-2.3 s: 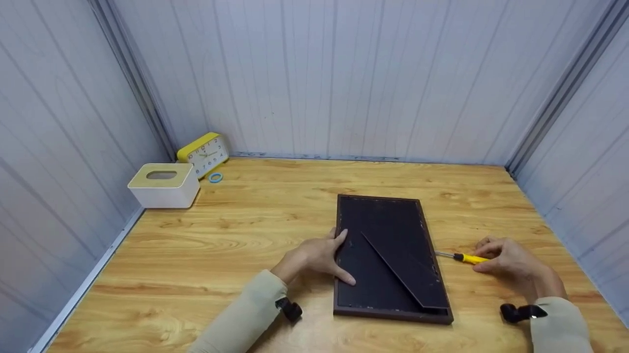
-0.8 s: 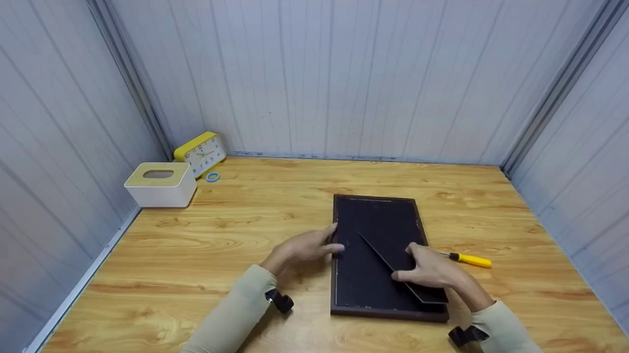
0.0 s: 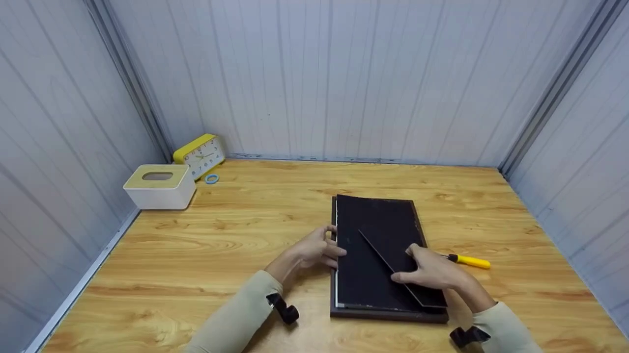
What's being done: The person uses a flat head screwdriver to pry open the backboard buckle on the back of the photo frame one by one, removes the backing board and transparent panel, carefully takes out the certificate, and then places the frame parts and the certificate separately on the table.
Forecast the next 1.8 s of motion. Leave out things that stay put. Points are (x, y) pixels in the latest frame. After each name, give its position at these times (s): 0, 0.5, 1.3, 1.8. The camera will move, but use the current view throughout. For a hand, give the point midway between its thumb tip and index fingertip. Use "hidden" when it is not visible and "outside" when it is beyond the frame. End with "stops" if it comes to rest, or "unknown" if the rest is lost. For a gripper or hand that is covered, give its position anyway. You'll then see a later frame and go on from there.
black backing board with stand: (386, 251) (363, 223) (357, 211) hidden
left hand: (340, 240) (320, 217) (314, 210) unknown
right hand: (396, 264) (399, 239) (393, 235) unknown

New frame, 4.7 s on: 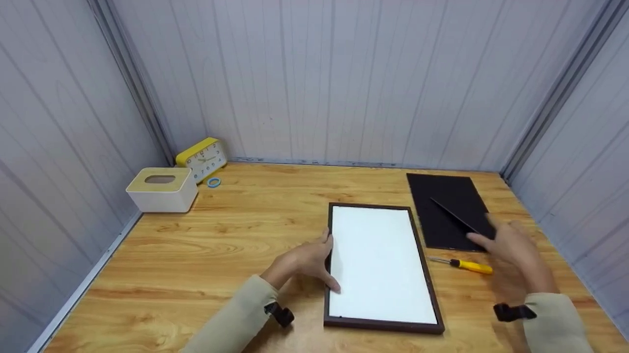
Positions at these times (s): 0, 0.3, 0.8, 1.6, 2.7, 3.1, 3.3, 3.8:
dark brown photo frame: (379, 264) (374, 265) (359, 270) stops
white certificate with red border: (378, 263) (374, 264) (359, 269) (358, 266) (359, 264) (373, 232) (392, 214) (404, 170)
left hand: (335, 257) (328, 251) (317, 249) (319, 249) (318, 241) (309, 224) stops
right hand: (472, 224) (415, 260) (397, 278) (395, 276) (391, 251) (411, 225) (431, 210) (447, 177)

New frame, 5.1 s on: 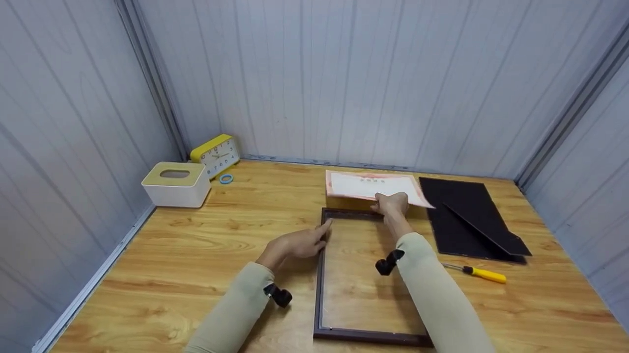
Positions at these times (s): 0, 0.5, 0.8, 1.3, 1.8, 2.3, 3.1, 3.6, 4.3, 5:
left hand: (327, 228) (326, 229) (329, 231) (330, 238) (331, 240) (330, 239) (327, 236) (328, 238) (328, 243) (323, 225)
right hand: (376, 194) (380, 194) (366, 202) (364, 208) (364, 209) (375, 205) (401, 254) (402, 247) stops

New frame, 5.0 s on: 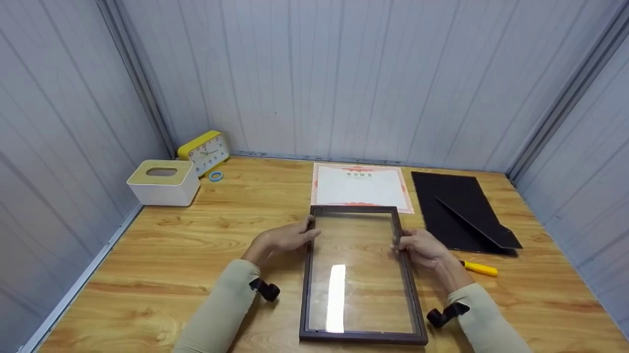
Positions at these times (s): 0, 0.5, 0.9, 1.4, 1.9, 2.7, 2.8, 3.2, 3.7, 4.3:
transparent panel: (359, 270) (359, 270) (359, 270) (360, 270) (358, 270) (357, 272) (357, 271) (357, 271) (354, 267) (317, 223)
left hand: (314, 221) (314, 229) (315, 230) (315, 230) (315, 241) (316, 244) (319, 243) (322, 232) (330, 238) (297, 204)

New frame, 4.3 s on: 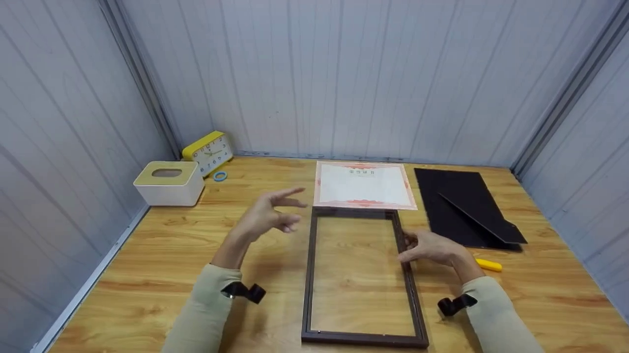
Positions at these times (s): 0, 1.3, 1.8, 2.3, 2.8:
transparent panel: (319, 221) hidden (270, 192) stops

